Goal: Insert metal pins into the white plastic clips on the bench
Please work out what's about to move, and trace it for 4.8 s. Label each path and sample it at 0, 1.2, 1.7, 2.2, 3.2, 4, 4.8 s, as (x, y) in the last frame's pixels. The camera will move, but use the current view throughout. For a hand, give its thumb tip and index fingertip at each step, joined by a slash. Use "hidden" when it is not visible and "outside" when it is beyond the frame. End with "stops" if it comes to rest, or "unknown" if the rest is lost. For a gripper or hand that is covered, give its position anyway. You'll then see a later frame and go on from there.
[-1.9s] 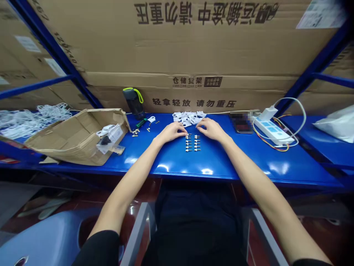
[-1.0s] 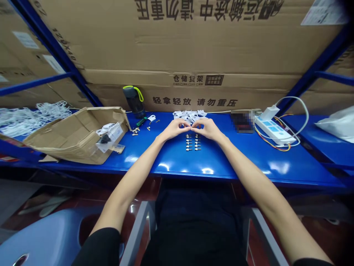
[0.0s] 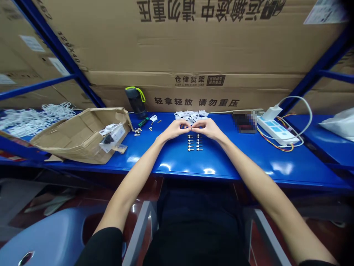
left hand: (192, 129)/(190, 130) (190, 131)/(189, 134) (193, 132)/(192, 133) (193, 128)/(192, 130) (179, 126)/(178, 127) (191, 135)/(189, 135) (190, 129)/(189, 131)
right hand: (191, 130)/(191, 129) (201, 135)/(198, 134) (199, 133)/(198, 134) (196, 129)/(195, 129) (205, 130)/(203, 130) (190, 135)/(190, 135) (194, 131)/(194, 131)

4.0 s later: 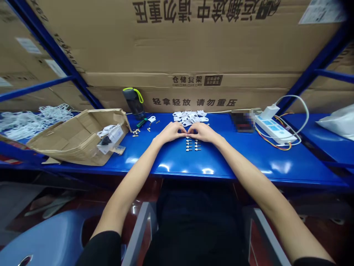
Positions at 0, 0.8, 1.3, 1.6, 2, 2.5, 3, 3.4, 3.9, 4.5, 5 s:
left hand: (189, 135)/(187, 136) (188, 130)/(188, 131) (182, 131)/(182, 130) (189, 139)/(188, 138) (190, 133)/(189, 134) (178, 131)/(178, 131) (192, 136)/(191, 137) (193, 135)/(193, 135) (184, 131)/(182, 131) (192, 138)/(191, 139) (194, 138)/(193, 139)
right hand: (188, 135)/(188, 135) (192, 131)/(192, 131) (199, 133)/(196, 133) (191, 137)/(189, 136) (190, 134)/(191, 134) (202, 133)/(200, 132) (196, 138)/(195, 138) (194, 135)/(194, 134) (203, 133)/(201, 133) (197, 141)/(196, 141) (196, 137)/(194, 138)

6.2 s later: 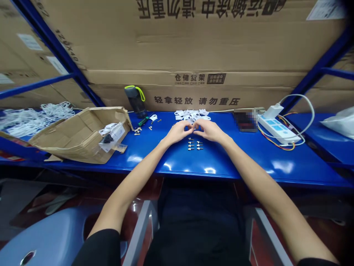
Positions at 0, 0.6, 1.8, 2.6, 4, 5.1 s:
left hand: (194, 129)/(193, 131) (186, 130)/(186, 130) (187, 131)/(187, 131) (198, 141)/(197, 141) (188, 136)/(188, 136) (187, 136)/(188, 137)
right hand: (195, 132)/(193, 129) (200, 131)/(198, 132) (202, 132)/(201, 132) (197, 142)/(199, 141) (203, 136)/(202, 136) (195, 134)/(195, 135)

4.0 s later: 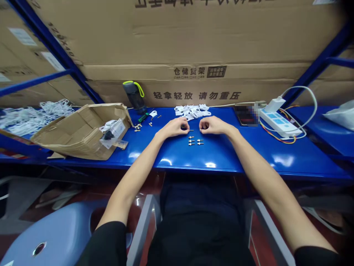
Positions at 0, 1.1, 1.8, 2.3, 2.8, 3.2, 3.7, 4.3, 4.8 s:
metal pin with white clip: (191, 140) (191, 140) (191, 140) (191, 140) (191, 140) (191, 140) (191, 140) (192, 137) (193, 128)
metal pin with white clip: (200, 140) (200, 140) (200, 140) (200, 140) (200, 140) (200, 140) (200, 140) (198, 138) (195, 127)
metal pin with white clip: (191, 137) (191, 137) (191, 137) (191, 133) (191, 128) hidden hidden hidden hidden
left hand: (188, 131)/(188, 132) (187, 131)/(188, 133) (191, 137)/(189, 136) (191, 133)/(190, 133) (192, 128)/(192, 129) (191, 126)/(190, 128) (185, 127)/(185, 126) (192, 137)/(190, 137) (193, 127)/(192, 128)
right hand: (203, 131)/(202, 131) (195, 130)/(194, 131) (201, 124)/(201, 126) (191, 134)/(191, 133) (192, 129)/(192, 129) (196, 126)/(195, 128) (200, 129)/(198, 130) (198, 140)/(200, 139) (196, 127)/(195, 128)

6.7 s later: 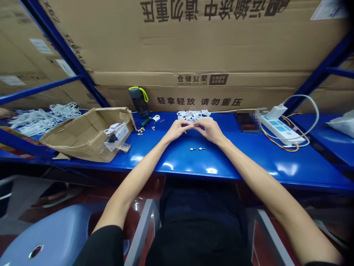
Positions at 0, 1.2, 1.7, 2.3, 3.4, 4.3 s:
metal pin with white clip: (193, 149) (194, 147) (188, 135) (188, 135) (191, 134) hidden
metal pin with white clip: (202, 149) (200, 147) (196, 132) (198, 129) hidden hidden
left hand: (196, 126)/(193, 129) (196, 149)/(194, 144) (195, 131)/(192, 133) (194, 129)/(192, 132) (193, 134)/(192, 135) (184, 124)/(179, 124)
right hand: (193, 127)/(191, 127) (199, 150)/(199, 147) (195, 132)/(195, 132) (199, 130)/(197, 130) (193, 135)/(193, 135) (201, 128)/(201, 125)

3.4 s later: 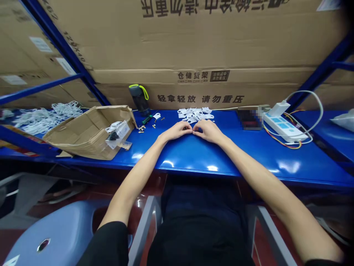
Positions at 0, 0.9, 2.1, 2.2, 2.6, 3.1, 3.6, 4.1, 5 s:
left hand: (194, 132)/(193, 133) (185, 122)/(180, 121) (192, 128)/(190, 128) (192, 130)/(190, 127) (188, 126)/(187, 125) (181, 121)/(179, 123) (179, 132)/(179, 123) (181, 131)/(176, 127) (180, 122)/(179, 124)
right hand: (194, 133)/(194, 132) (202, 126)/(202, 123) (201, 128)/(201, 126) (202, 128)/(201, 127) (205, 127)/(203, 127) (217, 120)/(213, 120) (212, 123)/(206, 123) stops

